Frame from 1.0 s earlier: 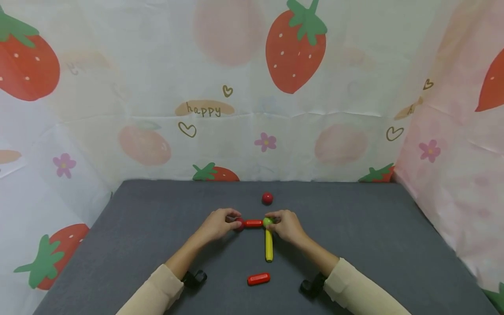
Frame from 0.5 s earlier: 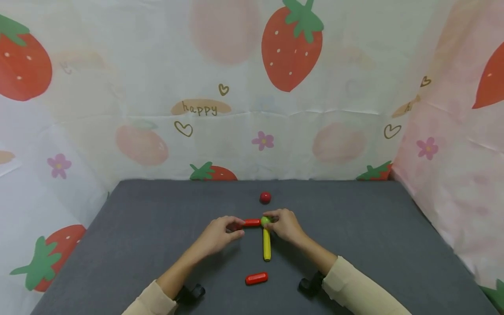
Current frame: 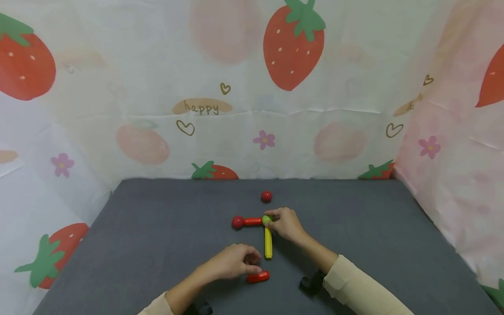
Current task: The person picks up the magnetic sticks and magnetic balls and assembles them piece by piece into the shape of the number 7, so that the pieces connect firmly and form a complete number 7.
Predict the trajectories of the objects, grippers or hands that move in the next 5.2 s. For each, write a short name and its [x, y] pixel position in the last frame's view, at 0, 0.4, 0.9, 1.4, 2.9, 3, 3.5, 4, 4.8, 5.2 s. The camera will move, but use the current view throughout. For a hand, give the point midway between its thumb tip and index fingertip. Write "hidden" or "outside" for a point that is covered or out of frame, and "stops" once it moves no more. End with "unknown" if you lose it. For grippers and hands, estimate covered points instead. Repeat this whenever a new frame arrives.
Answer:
short red magnetic stick: [258, 277] [260, 276] [261, 277] [261, 277] [263, 266] [263, 266] [263, 266] [249, 260] stops
left hand: [258, 259] [258, 270] [258, 272] [258, 272] [260, 262] [261, 263] [260, 261] [247, 256] [248, 260] [247, 246]

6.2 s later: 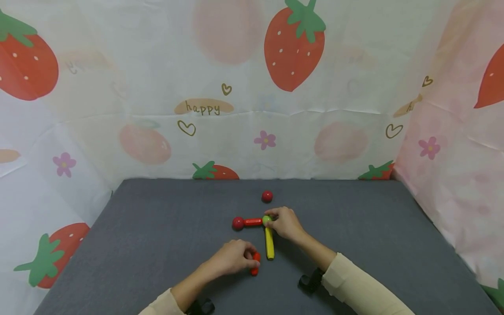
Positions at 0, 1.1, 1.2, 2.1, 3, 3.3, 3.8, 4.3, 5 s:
short red magnetic stick: [256, 263] [260, 266] [261, 267] [267, 269] [268, 270] [267, 270] [272, 270] stops
left hand: [255, 254] [257, 260] [260, 261] [263, 263] [264, 264] [264, 264] [263, 262] [263, 257] [259, 243]

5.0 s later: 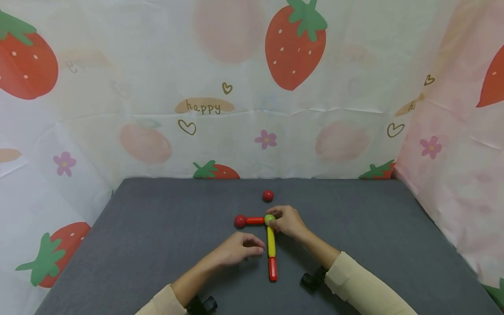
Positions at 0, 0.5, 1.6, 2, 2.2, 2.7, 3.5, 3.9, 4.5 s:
red magnetic ball: [268, 196] [268, 196] [268, 196] [268, 196] [268, 196] [268, 196] [266, 195] [263, 196] [257, 198]
left hand: [260, 242] [256, 235] [249, 193] [253, 186] [256, 187] [265, 189] [267, 193] [263, 193] [258, 194]

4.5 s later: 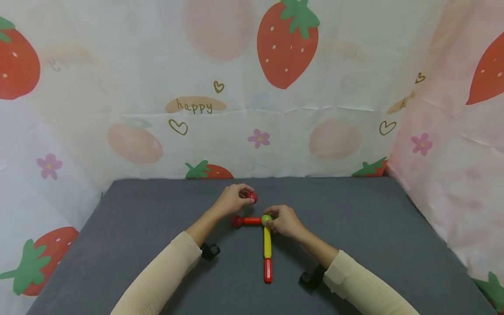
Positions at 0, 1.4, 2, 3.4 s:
red magnetic ball: [251, 198] [248, 248] [254, 259] [259, 281]
left hand: [252, 193] [249, 240] [254, 251] [258, 273]

